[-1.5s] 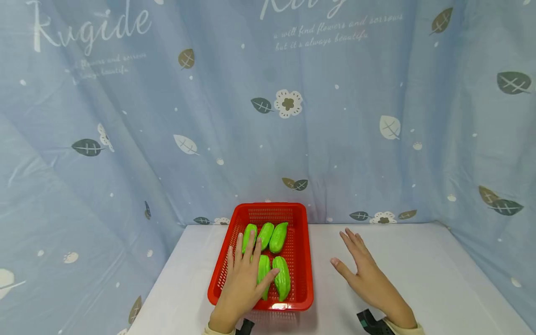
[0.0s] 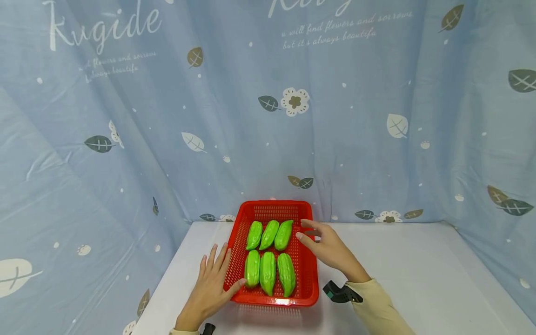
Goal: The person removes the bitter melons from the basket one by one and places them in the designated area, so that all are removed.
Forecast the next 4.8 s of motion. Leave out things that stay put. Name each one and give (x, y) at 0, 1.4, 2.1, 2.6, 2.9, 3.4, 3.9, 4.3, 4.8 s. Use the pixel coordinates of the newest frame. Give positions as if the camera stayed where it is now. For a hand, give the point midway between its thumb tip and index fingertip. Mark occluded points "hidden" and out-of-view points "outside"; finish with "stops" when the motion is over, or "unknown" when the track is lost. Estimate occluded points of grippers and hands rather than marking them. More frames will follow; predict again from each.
green bitter melon: (286, 274) (286, 274) (283, 274) (283, 275) (281, 275) (280, 274) (279, 269) (279, 263) (285, 257)
right hand: (297, 230) (279, 258) (282, 268) (281, 270) (279, 267) (278, 265) (276, 260) (278, 255) (287, 248)

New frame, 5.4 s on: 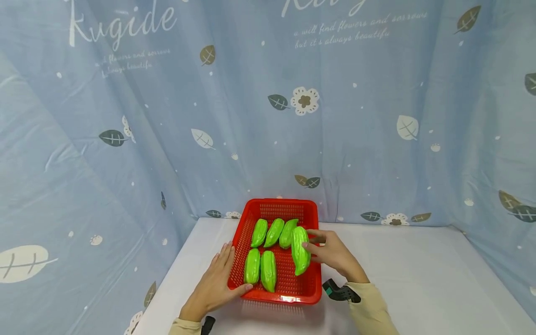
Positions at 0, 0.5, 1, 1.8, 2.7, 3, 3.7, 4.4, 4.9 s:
green bitter melon: (301, 250) (308, 246) (317, 243) (333, 244) (338, 254) (336, 260) (332, 264) stops
right hand: (302, 241) (310, 238) (319, 234) (337, 237) (345, 249) (342, 254) (336, 259) stops

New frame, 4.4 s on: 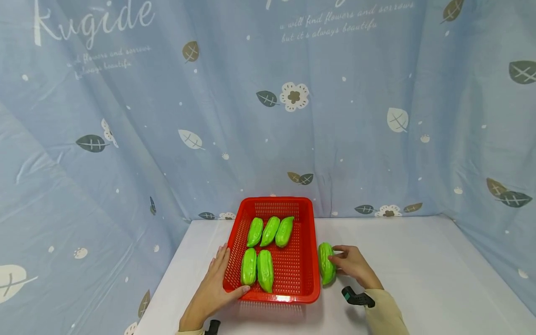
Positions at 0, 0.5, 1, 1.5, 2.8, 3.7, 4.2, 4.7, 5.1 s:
right hand: (330, 256) (331, 255) (335, 252) (333, 240) (289, 231) (266, 248) (263, 254) (263, 266) (263, 262)

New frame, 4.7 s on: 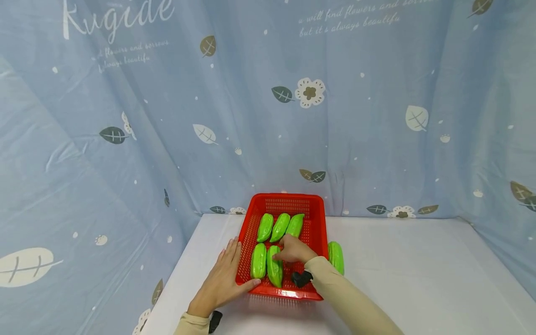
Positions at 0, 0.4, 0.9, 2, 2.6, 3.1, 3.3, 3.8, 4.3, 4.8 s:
green bitter melon: (275, 266) (275, 266) (275, 266) (274, 260) (278, 256) (283, 251) (288, 249) (299, 243) (310, 239) (323, 237)
right hand: (274, 262) (273, 257) (274, 257) (273, 252) (278, 247) (285, 241) (289, 239) (302, 231) (314, 229) (328, 226)

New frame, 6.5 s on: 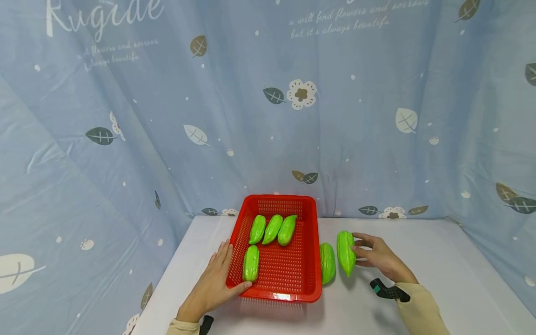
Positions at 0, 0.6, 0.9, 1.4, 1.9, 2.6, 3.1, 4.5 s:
green bitter melon: (346, 253) (347, 261) (346, 265) stops
right hand: (352, 244) (352, 252) (350, 254) (349, 255) (348, 255) (348, 256) (351, 256) (344, 229)

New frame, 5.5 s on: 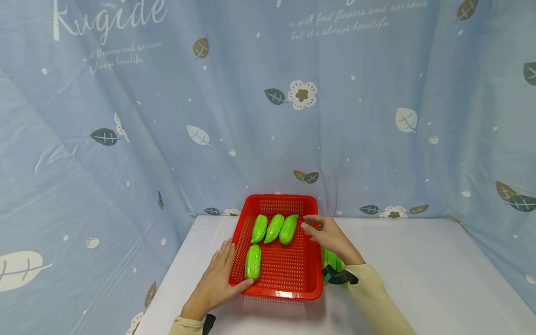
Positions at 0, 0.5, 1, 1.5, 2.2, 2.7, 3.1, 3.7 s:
right hand: (302, 224) (281, 231) (269, 238) (261, 242) (254, 251) (252, 255) stops

